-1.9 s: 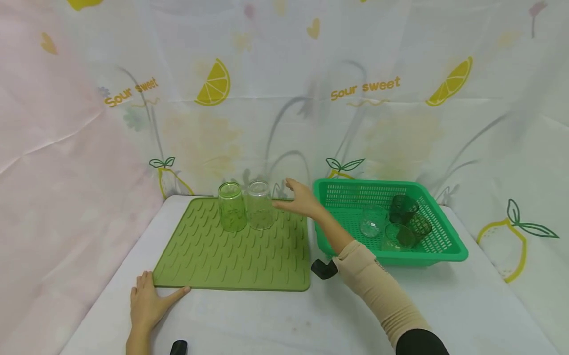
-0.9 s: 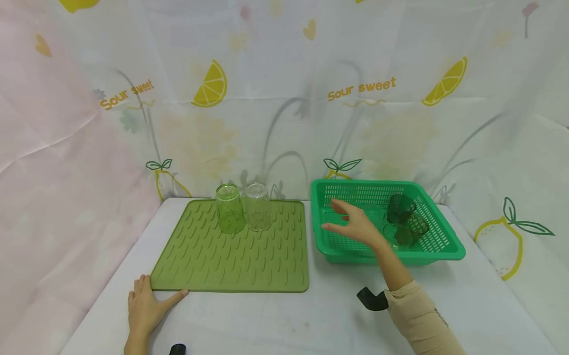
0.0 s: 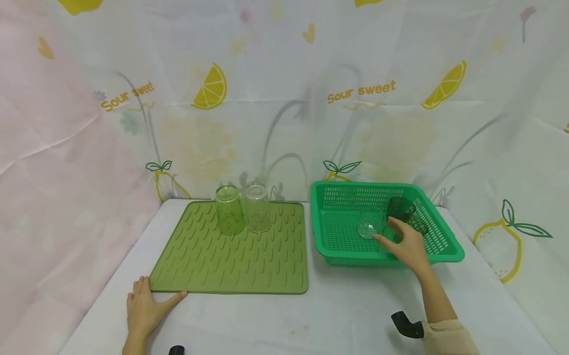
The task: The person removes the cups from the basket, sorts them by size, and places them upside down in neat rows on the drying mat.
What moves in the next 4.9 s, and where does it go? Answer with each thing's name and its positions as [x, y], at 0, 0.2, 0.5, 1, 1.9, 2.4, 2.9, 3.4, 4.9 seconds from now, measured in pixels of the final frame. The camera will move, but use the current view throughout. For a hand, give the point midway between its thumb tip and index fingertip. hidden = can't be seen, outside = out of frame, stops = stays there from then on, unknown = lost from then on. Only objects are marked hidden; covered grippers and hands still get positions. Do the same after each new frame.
short pale green glass: [391, 239] [391, 239] [391, 239] [393, 237] [390, 237] [388, 238] [387, 235] [386, 236] [385, 227]
right hand: [379, 228] [388, 229] [390, 232] [389, 238] [380, 239] [383, 241] [382, 239] [382, 238] [387, 220]

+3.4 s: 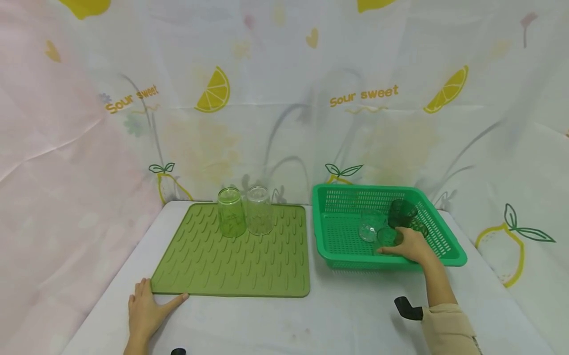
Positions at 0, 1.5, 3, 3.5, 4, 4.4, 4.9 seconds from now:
short pale green glass: [388, 239] [387, 230] [363, 235] [344, 239] [330, 243] [323, 247] [320, 254]
left hand: [160, 290] [157, 284] [245, 249] [269, 244] [291, 243] [306, 243] [314, 244]
right hand: [384, 241] [389, 223] [363, 228] [344, 230] [330, 237] [320, 241] [319, 242]

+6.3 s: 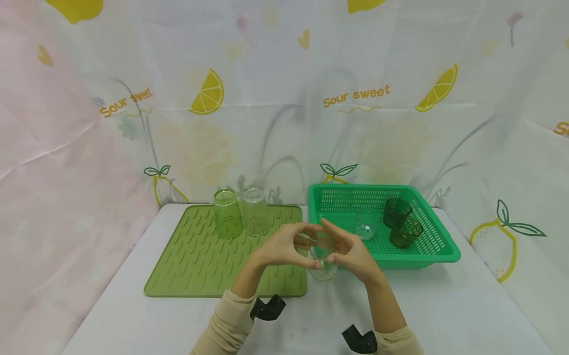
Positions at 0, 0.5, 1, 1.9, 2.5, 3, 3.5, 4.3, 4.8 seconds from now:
short pale green glass: [321, 256] [319, 239] [318, 233] [318, 232] [319, 233] [311, 233] [303, 232] [293, 234] [275, 231]
left hand: [316, 249] [305, 233] [300, 228] [300, 230] [295, 241] [256, 264] [200, 285] [153, 292] [153, 293]
right hand: [322, 238] [332, 235] [327, 235] [321, 227] [320, 229] [314, 225] [306, 224] [295, 225] [274, 225]

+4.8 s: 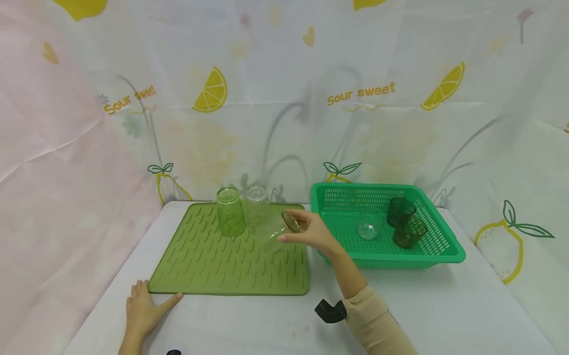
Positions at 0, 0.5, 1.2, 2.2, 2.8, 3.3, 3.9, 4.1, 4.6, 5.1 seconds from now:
short pale green glass: [277, 230] [252, 231] [217, 232] [199, 241] stops
right hand: [277, 224] [252, 225] [211, 229] [189, 235] [187, 233] [191, 234] [199, 230] [207, 232] [220, 240] [238, 243]

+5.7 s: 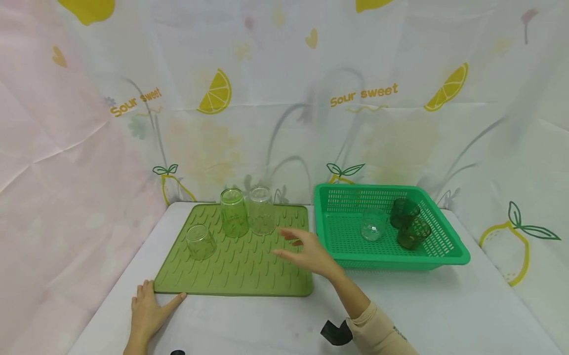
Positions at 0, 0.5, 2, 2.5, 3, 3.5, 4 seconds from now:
right hand: [272, 241] [308, 235] [367, 223] [372, 219] [370, 219] [368, 220] [364, 222]

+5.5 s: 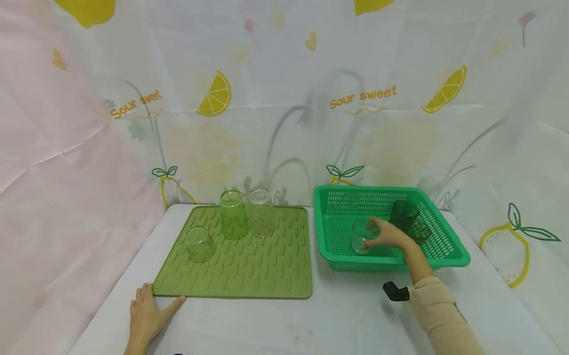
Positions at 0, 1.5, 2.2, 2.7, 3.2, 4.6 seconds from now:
short clear glass: [364, 237] [372, 221] [363, 221] [340, 222] [321, 223] [268, 228]
right hand: [360, 234] [369, 214] [358, 214] [336, 215] [314, 216] [257, 222]

